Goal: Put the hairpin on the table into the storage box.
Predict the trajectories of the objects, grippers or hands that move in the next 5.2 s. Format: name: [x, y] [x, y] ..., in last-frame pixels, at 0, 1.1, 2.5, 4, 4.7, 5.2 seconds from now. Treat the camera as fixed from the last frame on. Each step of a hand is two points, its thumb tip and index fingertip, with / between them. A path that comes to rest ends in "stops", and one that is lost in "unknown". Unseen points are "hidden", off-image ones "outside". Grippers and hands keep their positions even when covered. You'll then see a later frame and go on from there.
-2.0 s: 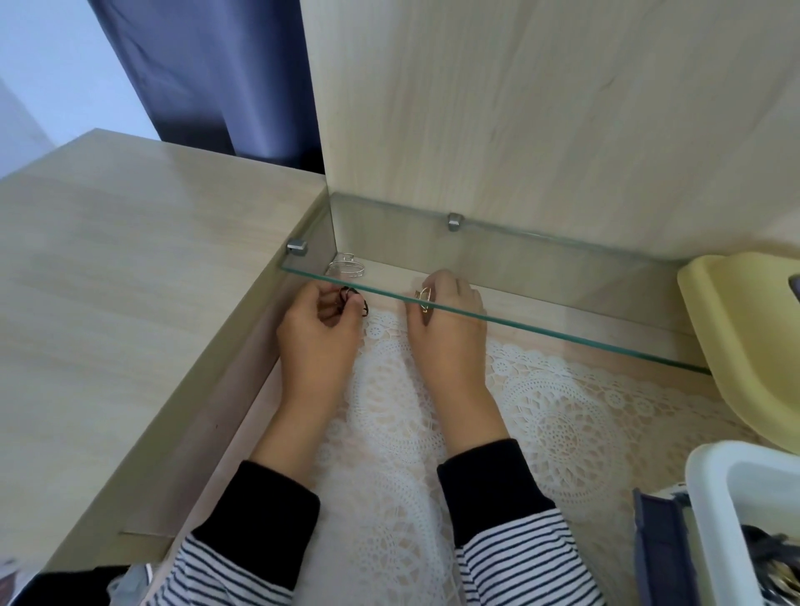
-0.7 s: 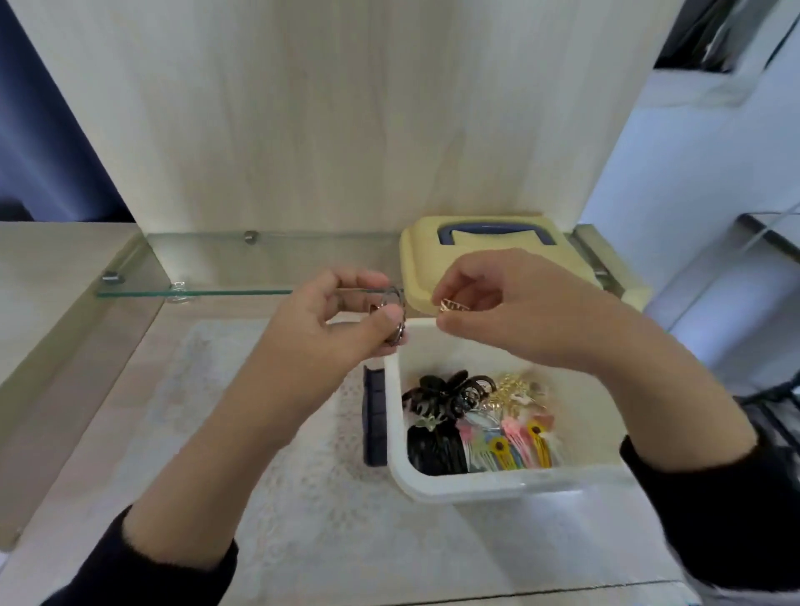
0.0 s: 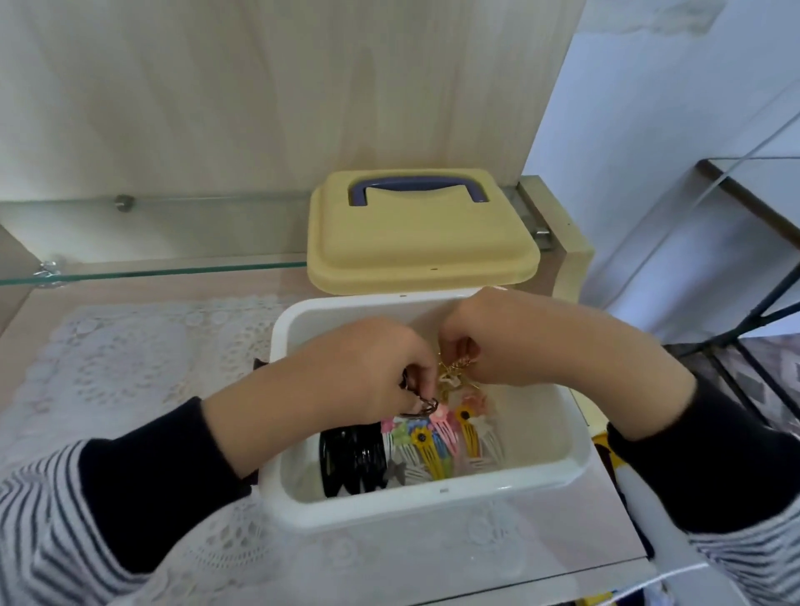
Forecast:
gold hair claw clip: [454, 369] [431, 391] hidden hidden hidden hidden
silver hair claw clip: [49, 271] [49, 271] [49, 271] [136, 357] [34, 346] [371, 345]
left hand: [421, 400]/[430, 401] [334, 344]/[345, 325] [89, 306]/[41, 286] [97, 367]/[80, 339] unknown
right hand: [467, 357]/[439, 365] [395, 317]/[377, 297] [128, 359]/[155, 309] [128, 358]/[120, 331] outside/[7, 343] [377, 364]/[361, 336]

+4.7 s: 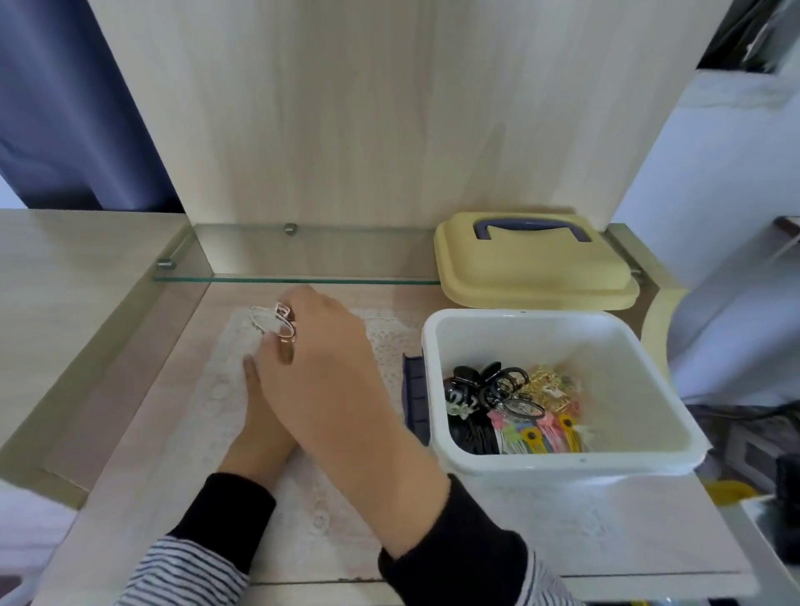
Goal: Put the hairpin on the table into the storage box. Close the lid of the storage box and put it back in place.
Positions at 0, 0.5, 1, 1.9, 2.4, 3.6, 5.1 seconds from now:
silver hair claw clip: [276, 321] [518, 343] [551, 387] [436, 394] stops
white plastic storage box: [550, 394] [550, 394] [550, 394] [550, 394] [537, 397] [536, 399] [401, 411]
right hand: [277, 333]/[280, 313] [531, 354]/[520, 332] [567, 391]/[557, 377] [556, 348]/[547, 349] [647, 343]/[627, 320] [648, 392]/[623, 377] [669, 336]/[659, 336]

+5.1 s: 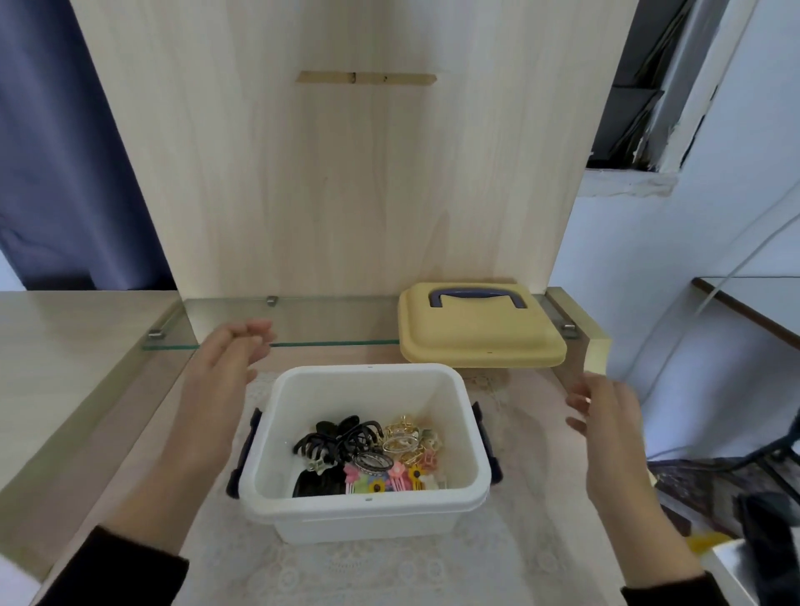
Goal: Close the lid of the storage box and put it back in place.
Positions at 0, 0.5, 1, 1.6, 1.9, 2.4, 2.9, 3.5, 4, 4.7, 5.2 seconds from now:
yellow box lid with blue handle: [479, 324] [479, 325] [479, 322] [407, 335] [368, 372] [368, 406] [372, 424] [373, 429] [375, 430] [400, 410] [399, 409]
left hand: [249, 340]/[273, 325] [421, 295]/[424, 308] [422, 302]/[427, 308] [315, 330]/[330, 323] [267, 357]/[283, 346] [262, 398]/[283, 386] [254, 414]/[265, 393] [260, 411]/[261, 400] [273, 419]/[282, 419] [316, 380]/[322, 372] [342, 391]/[320, 358]
right hand: [587, 375]/[579, 375] [545, 288]/[540, 296] [549, 295]/[542, 299] [501, 326]/[493, 320] [467, 360]/[452, 340] [470, 387]/[455, 365] [471, 412]/[452, 387] [467, 400]/[444, 422] [468, 404]/[456, 423] [475, 374]/[472, 364] [465, 377]/[470, 350]

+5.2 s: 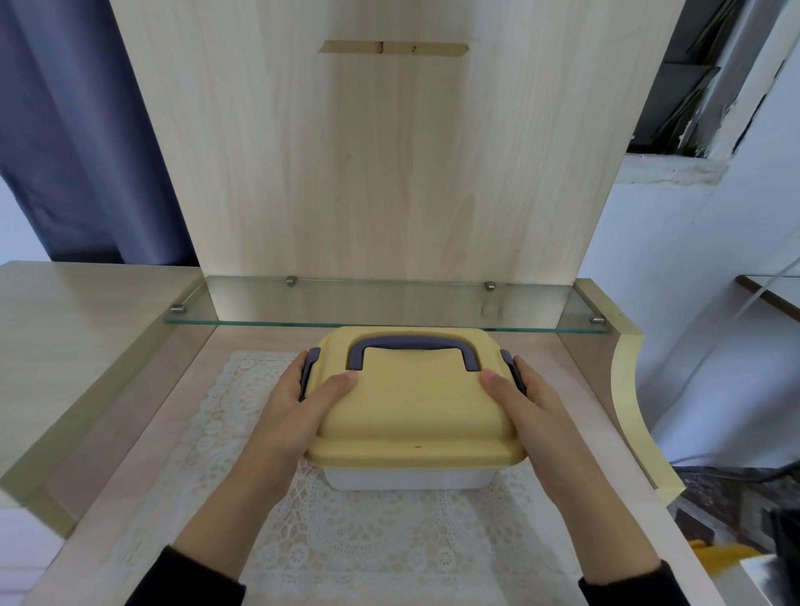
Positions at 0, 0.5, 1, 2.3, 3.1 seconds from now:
white plastic storage box: [410, 477] [410, 477] [412, 478] [534, 337] [545, 304]
yellow box lid with blue handle: [414, 396] [413, 397] [414, 395] [530, 269] [539, 252]
left hand: [356, 373]/[335, 339] [350, 365]/[336, 348] [346, 366]/[314, 338] [444, 246]/[453, 239] [479, 229]/[475, 232]
right hand: [484, 366]/[490, 338] [486, 365]/[493, 344] [487, 366]/[504, 340] [639, 247]/[606, 238] [623, 236]/[598, 234]

